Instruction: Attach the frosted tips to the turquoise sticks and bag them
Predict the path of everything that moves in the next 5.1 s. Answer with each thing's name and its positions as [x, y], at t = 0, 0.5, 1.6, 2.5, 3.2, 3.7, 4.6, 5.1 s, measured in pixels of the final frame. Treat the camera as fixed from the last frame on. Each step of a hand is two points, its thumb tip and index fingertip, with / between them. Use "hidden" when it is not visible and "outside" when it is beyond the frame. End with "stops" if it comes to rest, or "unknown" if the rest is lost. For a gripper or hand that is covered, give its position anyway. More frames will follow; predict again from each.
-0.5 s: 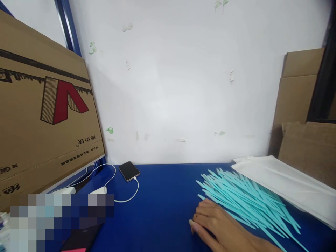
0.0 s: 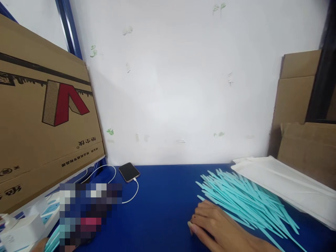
bundle of turquoise sticks: hidden [141, 206] [163, 192] [159, 187] [159, 183] [159, 185] [158, 181] [161, 180]
white bubble mailer: [286, 183] [286, 183] [294, 182] [207, 202] [194, 192] [190, 192] [195, 227] [192, 223]
right hand: [192, 227]/[199, 240] [228, 167]/[231, 158] [247, 170]/[243, 157] [197, 188]/[183, 187] [185, 174]/[176, 175] [182, 174]/[176, 174] [169, 203]/[173, 197] [172, 193]/[173, 191]

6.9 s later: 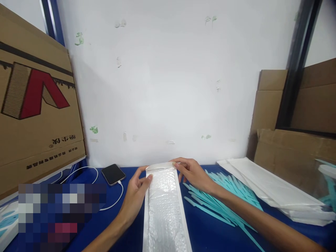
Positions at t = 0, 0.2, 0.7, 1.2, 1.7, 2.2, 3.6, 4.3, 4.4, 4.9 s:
white bubble mailer: [165, 213] [164, 216] [162, 218] [171, 218] [169, 230] [159, 222] [175, 183] stops
white bubble mailer: [268, 182] [268, 182] [268, 182] [268, 182] [268, 182] [268, 182] hidden [197, 200] [178, 206] [174, 204]
left hand: [154, 175]/[152, 169] [153, 177]/[151, 174] [156, 180]/[154, 180] [164, 184]/[173, 189] [166, 192]/[164, 189] [154, 190]/[157, 193] [156, 186]/[158, 184] [164, 192]/[167, 177] [156, 190]/[165, 175] [156, 194]/[164, 173]
right hand: [173, 164]/[168, 166] [174, 167]/[168, 168] [181, 179]/[169, 178] [175, 178]/[171, 180] [170, 196]/[164, 186] outside unknown

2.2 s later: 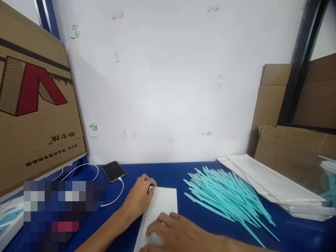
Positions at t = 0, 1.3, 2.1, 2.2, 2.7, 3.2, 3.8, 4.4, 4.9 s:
white bubble mailer: [159, 218] [175, 179] stops
white bubble mailer: [268, 179] hidden [198, 197] [178, 203] [174, 202] [145, 176] [141, 193] [138, 198] [137, 198]
left hand: [154, 186]/[158, 189] [156, 183]/[158, 180] [164, 188]/[167, 174] [156, 187]/[165, 172] [155, 191]/[164, 170] [149, 176]/[143, 151] [163, 198]/[156, 170] [164, 199]/[160, 175] [165, 197]/[165, 176]

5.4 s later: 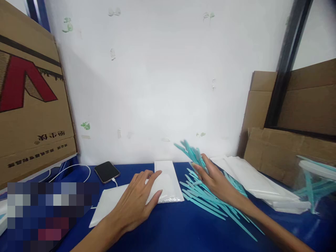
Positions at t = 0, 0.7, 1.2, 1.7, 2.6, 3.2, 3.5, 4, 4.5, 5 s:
bundle of turquoise sticks: [195, 158] [197, 178] [191, 185] [182, 197] [181, 196] [181, 197] [180, 196] stops
left hand: [158, 192]/[162, 173] [200, 224]/[196, 201] [177, 205]/[183, 185] [168, 179]/[170, 182] [171, 182]/[168, 188] [172, 183]/[168, 184] [171, 182]/[169, 180] [171, 181]/[167, 180] [160, 173]/[159, 173] [163, 175]/[166, 173]
right hand: [194, 166]/[193, 161] [191, 177]/[188, 183] [184, 182]/[181, 190] [177, 189]/[176, 205] [177, 189]/[172, 212] [178, 188]/[169, 200] [179, 186]/[172, 190] [178, 186]/[173, 191] [180, 185]/[181, 198] [177, 190]/[182, 210]

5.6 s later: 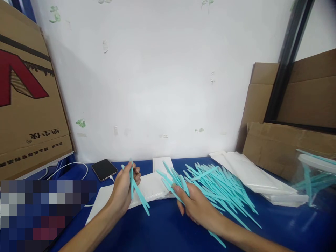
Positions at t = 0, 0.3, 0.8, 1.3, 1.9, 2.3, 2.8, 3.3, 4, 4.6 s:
bundle of turquoise sticks: [180, 189] [180, 189] [177, 191] [176, 191] [176, 191] [175, 193] [170, 194] [162, 195] [149, 196] [149, 197]
left hand: [137, 160]/[136, 168] [153, 167]/[152, 177] [171, 182]/[167, 188] [179, 194]/[172, 193] [169, 179]/[163, 186] [158, 170]/[158, 179] [179, 192]/[174, 194] [167, 179]/[161, 186] unknown
right hand: [173, 184]/[178, 206] [173, 181]/[180, 207] [173, 184]/[179, 210] [173, 185]/[179, 214] [173, 184]/[178, 213] [171, 187]/[170, 205] [172, 186]/[168, 205] [172, 187]/[166, 198] [172, 186]/[163, 196] [176, 183]/[171, 196]

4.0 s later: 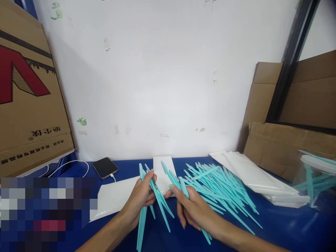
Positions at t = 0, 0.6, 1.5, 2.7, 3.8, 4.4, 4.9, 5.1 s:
right hand: [174, 185]/[164, 195] [177, 182]/[171, 195] [176, 186]/[169, 193] [178, 178]/[172, 191] [210, 163]/[215, 163] [181, 181]/[177, 187] [174, 201]/[167, 189] [168, 223]/[163, 194]

